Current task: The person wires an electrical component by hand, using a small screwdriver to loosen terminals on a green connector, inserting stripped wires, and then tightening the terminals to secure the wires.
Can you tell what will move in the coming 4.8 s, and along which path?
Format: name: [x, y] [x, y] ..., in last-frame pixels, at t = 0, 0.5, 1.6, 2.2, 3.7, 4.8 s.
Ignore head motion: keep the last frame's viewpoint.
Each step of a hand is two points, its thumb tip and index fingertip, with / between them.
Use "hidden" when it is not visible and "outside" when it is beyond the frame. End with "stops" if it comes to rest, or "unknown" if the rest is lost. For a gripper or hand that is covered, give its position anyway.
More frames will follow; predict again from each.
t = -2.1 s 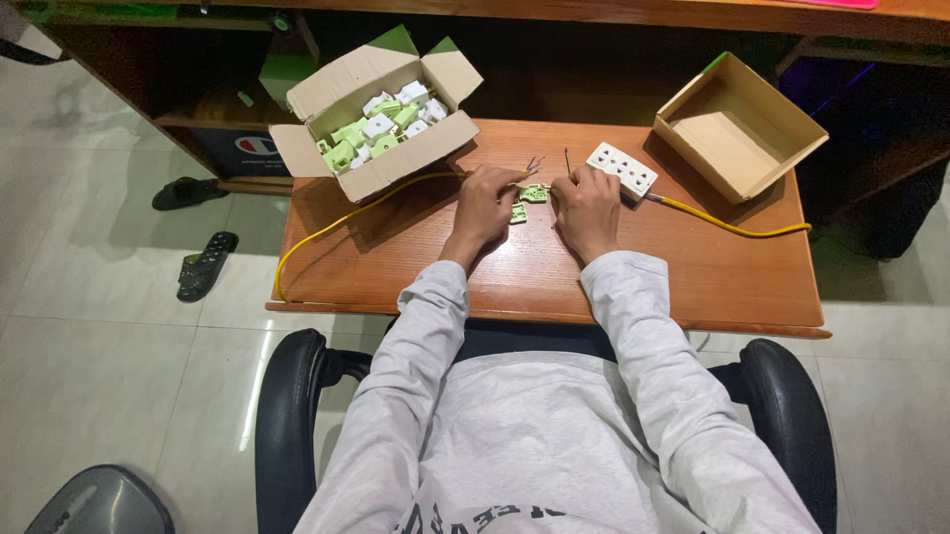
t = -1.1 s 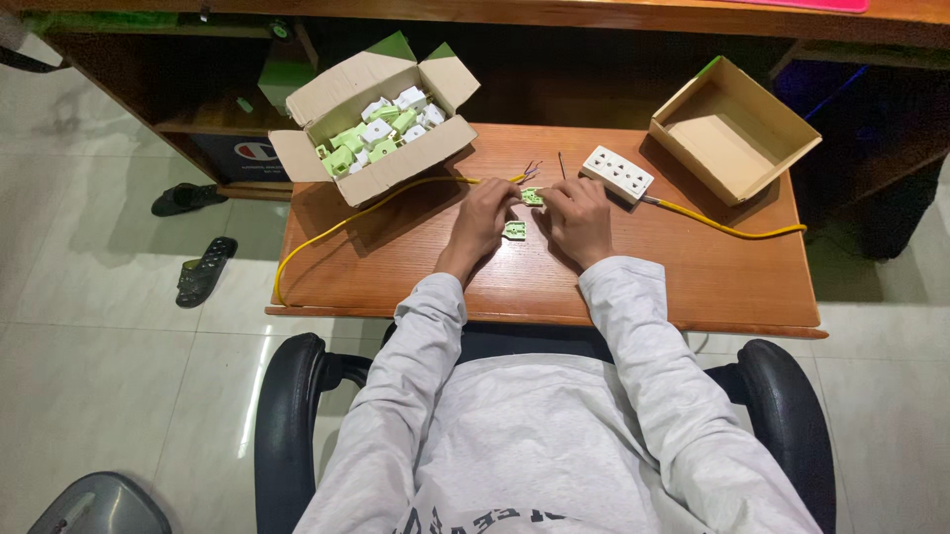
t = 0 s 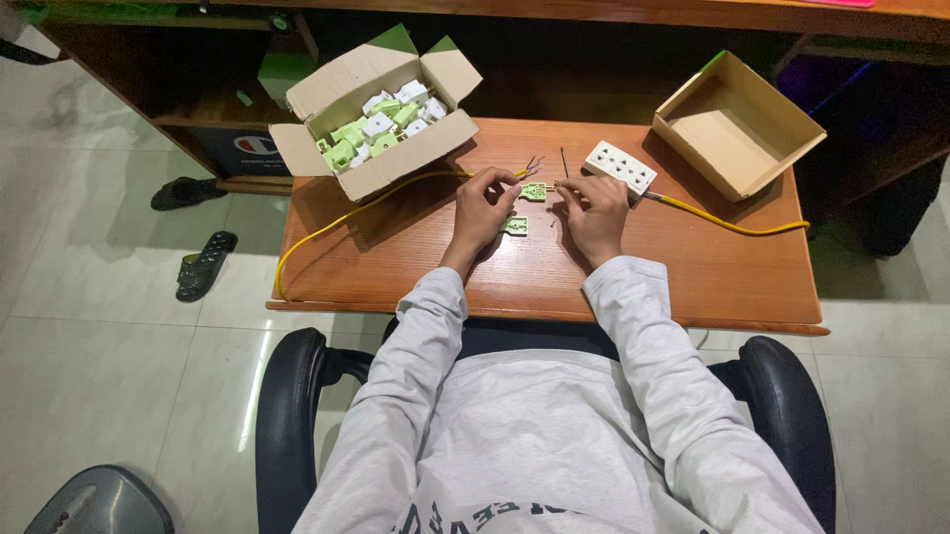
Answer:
left hand: [520, 190]/[517, 180] [523, 199]/[522, 182] [524, 203]/[526, 192] [530, 204]/[532, 194] [550, 232]/[563, 230] [517, 235]/[510, 205]
right hand: [558, 186]/[559, 185] [555, 187]/[550, 191] [551, 189]/[542, 190] [554, 192]/[542, 187] [583, 179]/[574, 172] [536, 226]/[536, 221]

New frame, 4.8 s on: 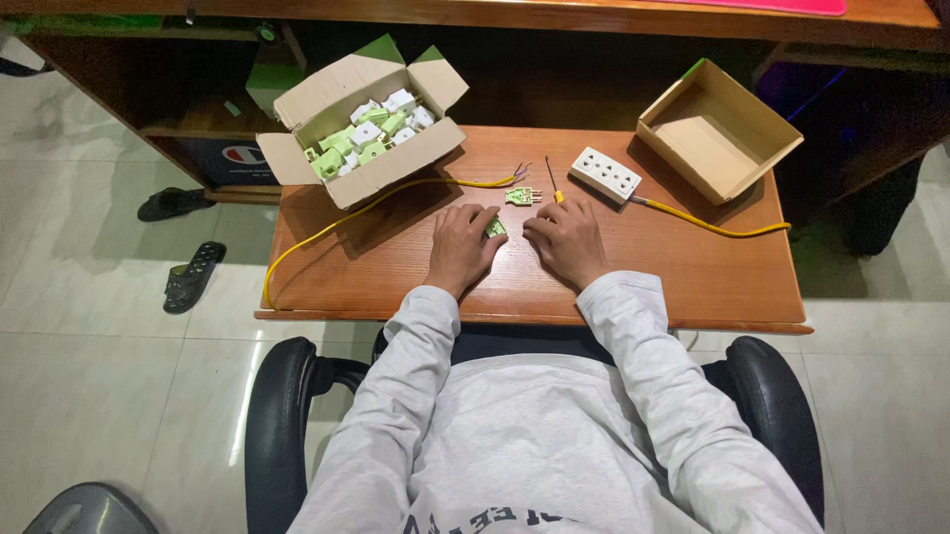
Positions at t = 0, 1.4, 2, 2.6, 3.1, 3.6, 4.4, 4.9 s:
green plug cover half: [494, 228] [468, 193] [516, 185] hidden hidden hidden hidden hidden
left hand: [506, 241]/[498, 211] [483, 197]/[474, 167] [513, 200]/[516, 158] [520, 202]/[533, 189] [526, 207]/[530, 199] [520, 215]/[527, 185] [515, 201]/[515, 184] [525, 211]/[520, 196]
right hand: [524, 231]/[524, 226] [539, 220]/[525, 202] [541, 215]/[545, 199] [541, 216]/[546, 197] [540, 218]/[543, 201] [530, 225]/[532, 218] [535, 226]/[539, 223] [536, 224]/[546, 222]

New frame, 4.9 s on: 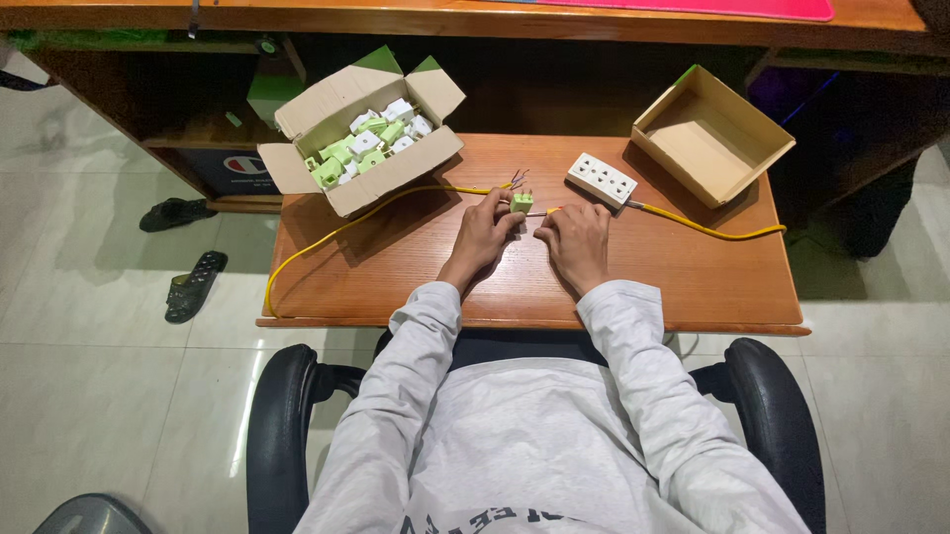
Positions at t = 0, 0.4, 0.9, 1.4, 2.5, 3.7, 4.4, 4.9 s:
green plug body with metal prongs: [521, 202] [522, 207] [520, 205] [527, 205] [539, 207] [554, 206] stops
left hand: [524, 217]/[519, 202] [521, 219]/[517, 205] [521, 217]/[516, 204] [530, 219]/[525, 203] [534, 222]/[538, 207] [480, 187]/[479, 182] stops
right hand: [535, 229]/[545, 228] [538, 228]/[553, 226] [537, 223]/[556, 226] [526, 222]/[529, 219] [532, 215]/[537, 215] [551, 208]/[556, 198] [547, 211]/[553, 198] [545, 214]/[552, 198]

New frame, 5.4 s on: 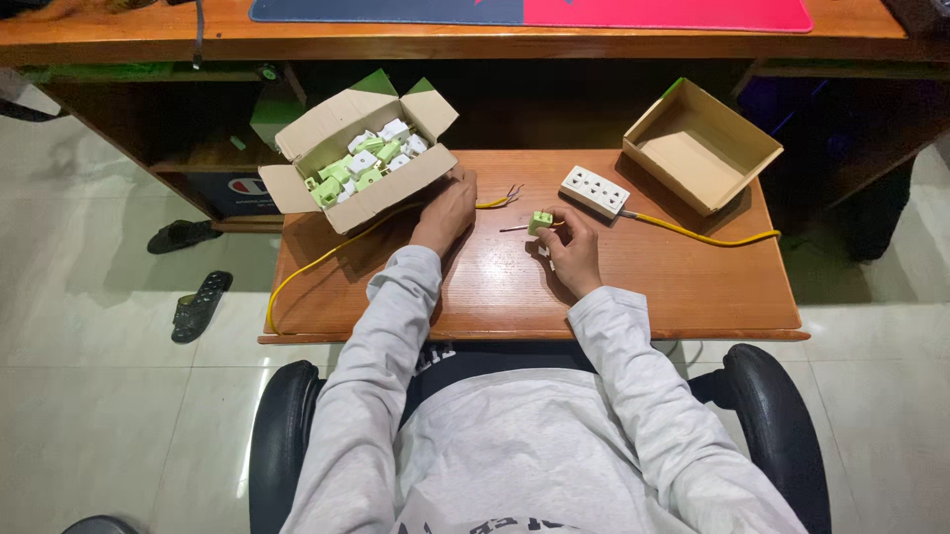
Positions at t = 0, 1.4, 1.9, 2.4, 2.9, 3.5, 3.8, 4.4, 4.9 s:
green plug body with metal prongs: [540, 223] [536, 226] [539, 223] [534, 223] [505, 209] stops
small yellow and red screwdriver: [521, 228] [521, 228] [521, 228] [531, 231] [538, 233] [531, 227] [533, 238] [525, 243] [525, 249]
left hand: [467, 193]/[465, 192] [529, 217]/[527, 217] [530, 216]/[534, 215] [533, 238]/[532, 217] [504, 218]/[502, 208] [500, 217]/[495, 208] [496, 214]/[493, 206] [500, 218]/[495, 207] [505, 223]/[498, 212]
right hand: [536, 227]/[543, 213] [533, 231]/[533, 219] [534, 226]/[538, 213] [530, 228]/[534, 211] [538, 233]/[534, 220] [530, 231]/[528, 219] [533, 238]/[526, 230] [530, 248]/[520, 248] [522, 256]/[516, 256]

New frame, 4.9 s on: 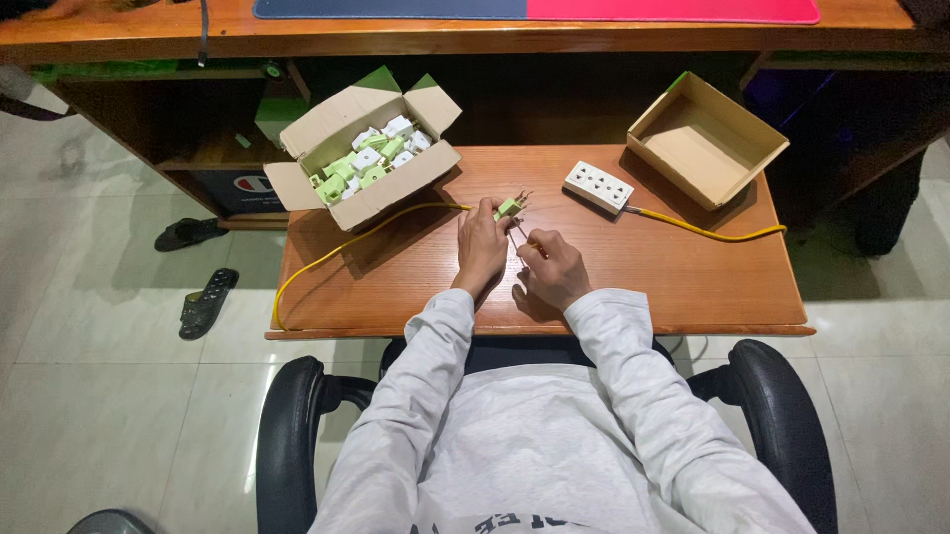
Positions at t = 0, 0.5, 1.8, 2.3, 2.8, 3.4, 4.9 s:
small yellow and red screwdriver: [531, 242] [535, 234] [542, 221] stops
right hand: [527, 250]/[520, 251] [522, 240]/[535, 232] [535, 227]/[554, 221] stops

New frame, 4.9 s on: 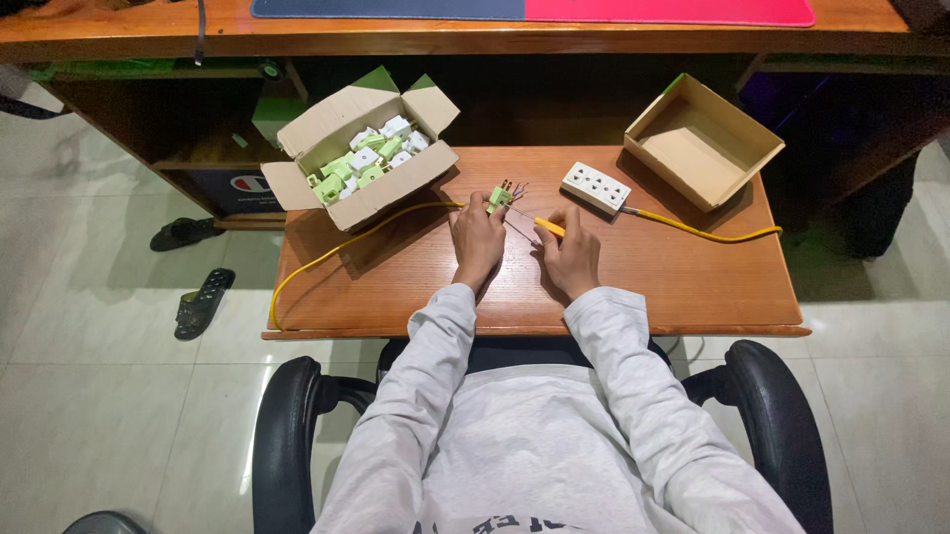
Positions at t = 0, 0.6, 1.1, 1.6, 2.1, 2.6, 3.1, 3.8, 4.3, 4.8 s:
green plug body with metal prongs: [500, 197] [499, 198] [498, 198] [497, 198] [498, 197] [497, 196] [497, 198] [500, 196] [524, 212] [675, 127]
small yellow and red screwdriver: [539, 221] [540, 219] [539, 221] [537, 220] [538, 221] [537, 220] [536, 220] [531, 196] stops
left hand: [502, 209]/[493, 199] [501, 210]/[492, 199] [500, 210]/[492, 201] [499, 209]/[490, 200] [498, 210]/[491, 201] [498, 210]/[491, 202] [500, 210]/[491, 201] [505, 205]/[500, 194] [529, 222]/[527, 204] [525, 221]/[526, 201]
right hand: [533, 223]/[554, 217] [534, 219]/[549, 216] [534, 221]/[549, 213] [534, 223]/[547, 217] [534, 222]/[552, 222] [531, 224]/[551, 221] [531, 222]/[551, 224] [529, 213]/[526, 208] [525, 214]/[529, 208] [689, 135]/[689, 127]

